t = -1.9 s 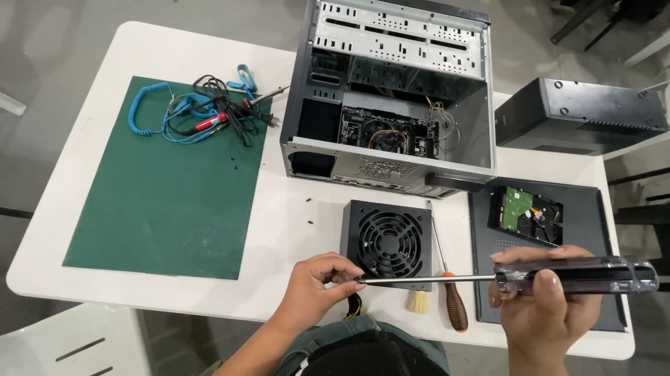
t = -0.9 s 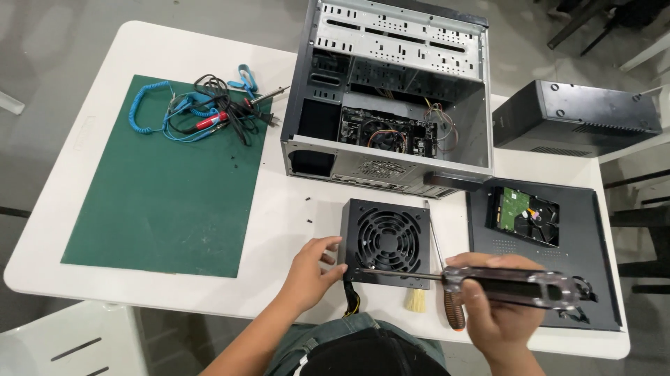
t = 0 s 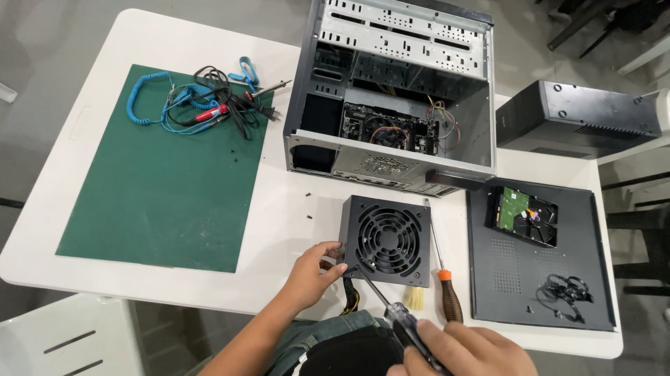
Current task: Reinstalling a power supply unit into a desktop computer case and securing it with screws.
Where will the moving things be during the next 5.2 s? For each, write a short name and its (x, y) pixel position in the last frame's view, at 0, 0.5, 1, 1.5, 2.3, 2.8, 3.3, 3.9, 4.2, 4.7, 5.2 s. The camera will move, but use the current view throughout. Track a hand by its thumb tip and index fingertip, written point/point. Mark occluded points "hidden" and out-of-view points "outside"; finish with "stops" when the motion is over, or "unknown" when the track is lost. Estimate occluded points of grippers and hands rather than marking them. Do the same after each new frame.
clear-handled screwdriver: (398, 313) (394, 291) (395, 279) (387, 284) (398, 278) (404, 284) (404, 301) (399, 301) (403, 279) (418, 288) (479, 296)
left hand: (344, 266)/(340, 244) (346, 265)/(342, 244) (345, 265)/(341, 245) (345, 264)/(341, 246) (345, 265)/(341, 247) (354, 274)/(358, 254) (365, 275)/(373, 275) (364, 278)/(379, 271) (366, 275)/(372, 268) (318, 249)/(325, 241) (302, 232)/(298, 217)
right hand: (385, 363)/(413, 358) (419, 329)/(408, 313) (386, 313)/(409, 259) (388, 318)/(393, 307) (443, 314)/(412, 286) (400, 300)/(455, 305) (417, 364)/(409, 334) (379, 320)/(429, 340) (411, 313)/(431, 283) (442, 320)/(431, 308) (522, 306)/(528, 301)

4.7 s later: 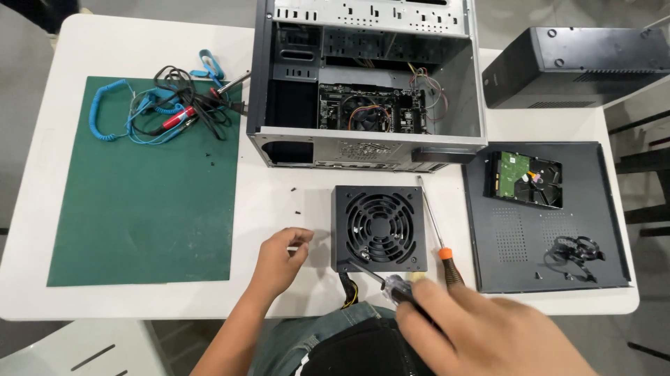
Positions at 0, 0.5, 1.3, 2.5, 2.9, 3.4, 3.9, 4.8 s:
clear-handled screwdriver: (398, 289) (470, 282) (502, 278) (507, 282) (488, 272) (440, 178) (400, 161) (357, 167)
small black screw: (297, 213) (297, 213) (297, 213) (342, 263) (339, 254) (338, 201) (330, 194) (334, 200)
left hand: (306, 246)/(312, 236) (289, 228)/(284, 213) (304, 242)/(303, 232) (342, 269)/(340, 254) (341, 260)/(342, 250) (313, 253)/(265, 210) (306, 268)/(260, 220) (306, 268)/(259, 218)
right hand: (425, 323)/(413, 309) (516, 289)/(522, 284) (576, 288)/(575, 284) (594, 272)/(579, 276) (572, 273)/(565, 268) (485, 144)/(492, 147) (418, 126)/(438, 121) (343, 136)/(390, 135)

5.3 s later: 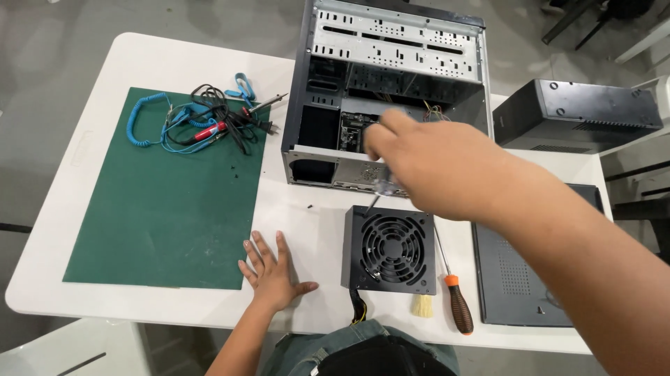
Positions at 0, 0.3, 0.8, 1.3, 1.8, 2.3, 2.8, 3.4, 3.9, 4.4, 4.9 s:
clear-handled screwdriver: (384, 185) (389, 183) (390, 166) (388, 168) (379, 170) (395, 163) (413, 171) (393, 175) (412, 177) (427, 195) (441, 183)
orange and black screwdriver: (451, 279) (451, 279) (451, 279) (490, 299) (445, 258) (395, 242) (397, 268) (402, 283) (501, 253) (486, 242) (472, 245)
left hand: (315, 285)/(276, 231) (317, 271)/(285, 229) (415, 182)/(405, 170) (415, 167)/(400, 152) (407, 171)/(395, 164) (407, 169)/(403, 155) (423, 180)/(429, 155) (397, 143)/(411, 141) (405, 139)/(440, 141) (452, 157)/(440, 175) (457, 159)/(465, 154)
right hand: (427, 170)/(383, 159) (394, 195)/(387, 151) (460, 196)/(469, 187) (497, 324)/(499, 312) (461, 271)/(462, 268) (436, 271)/(420, 266) (404, 272)/(405, 280) (387, 317)/(406, 316) (532, 286)/(562, 264) (520, 272)/(528, 247) (511, 267)/(511, 275)

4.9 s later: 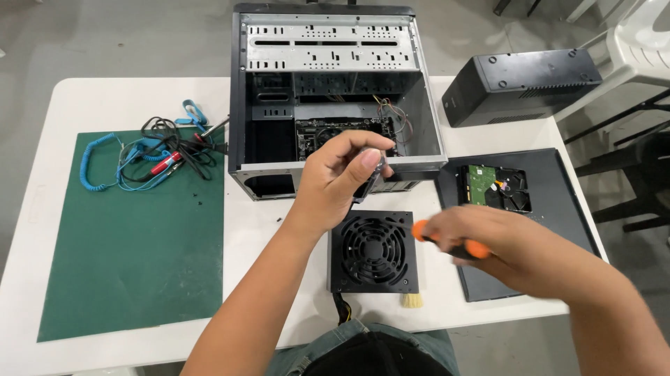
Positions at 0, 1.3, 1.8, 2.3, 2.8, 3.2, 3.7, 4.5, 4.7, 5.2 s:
clear-handled screwdriver: (368, 180) (404, 211) (372, 197) (372, 194) (436, 218) (485, 252) (479, 247) (471, 195) (451, 194) (440, 184)
orange and black screwdriver: (422, 231) (441, 280) stops
small black screw: (278, 219) (279, 212) hidden hidden hidden (329, 231) (332, 233) (389, 216) stops
left hand: (375, 154)/(388, 146) (284, 216)/(290, 207) (279, 225)/(282, 224) (311, 221)/(308, 215) (319, 229)/(324, 231) (318, 226)/(331, 230) (325, 226)/(336, 229) (288, 258)/(290, 251) (288, 257)/(291, 252) (290, 261)/(297, 255)
right hand: (454, 248)/(456, 255) (416, 243)/(408, 183) (425, 191)/(353, 171) (393, 199)/(379, 187) (485, 215)/(484, 210) (549, 253)/(542, 246) (535, 270)/(556, 236) (501, 173)/(527, 159) (477, 198)/(473, 165) (447, 185)/(455, 149)

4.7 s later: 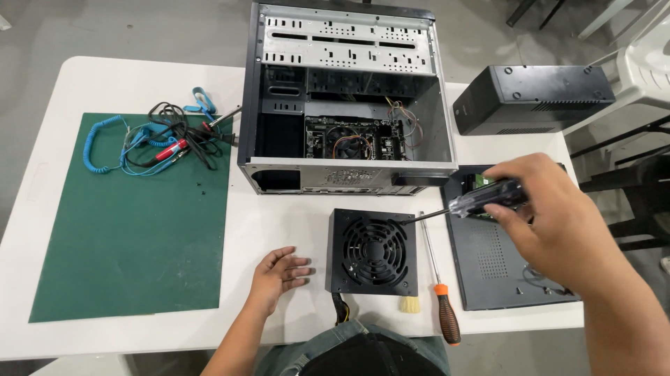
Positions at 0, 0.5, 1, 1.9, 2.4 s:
clear-handled screwdriver: (466, 205) (455, 194) (450, 199) (454, 194) (499, 211)
left hand: (291, 255)/(293, 250) (292, 259)/(299, 254) (293, 258)/(300, 254) (327, 286)/(335, 300) (330, 286)/(327, 296)
right hand: (493, 211)/(491, 178) (463, 196)/(473, 160) (453, 178)/(486, 180) (475, 200)/(463, 172) (535, 214)/(543, 190)

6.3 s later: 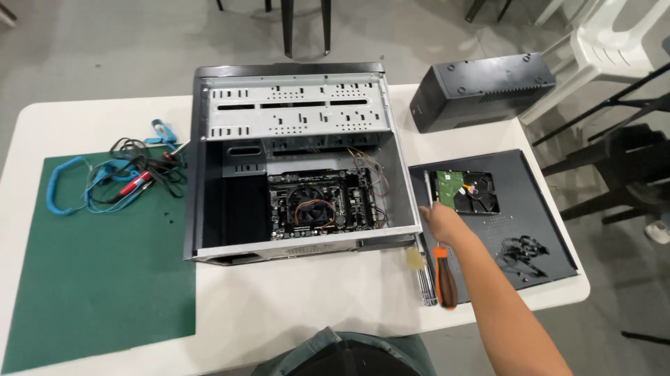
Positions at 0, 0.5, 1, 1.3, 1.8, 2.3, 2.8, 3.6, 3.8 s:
orange and black screwdriver: (441, 253) (447, 228) stops
black power supply unit: hidden hidden (286, 174) (255, 184) (251, 187) (235, 205) (245, 216) (243, 218) (248, 221)
small paintbrush: (415, 256) (398, 260) stops
right hand: (423, 214)/(434, 220) (294, 249)/(327, 205) (292, 208)/(356, 133) (285, 210)/(317, 116) (255, 172)/(294, 113) (196, 199)/(230, 165) (228, 214)/(238, 195) (331, 244)/(319, 245) (307, 292)/(301, 280)

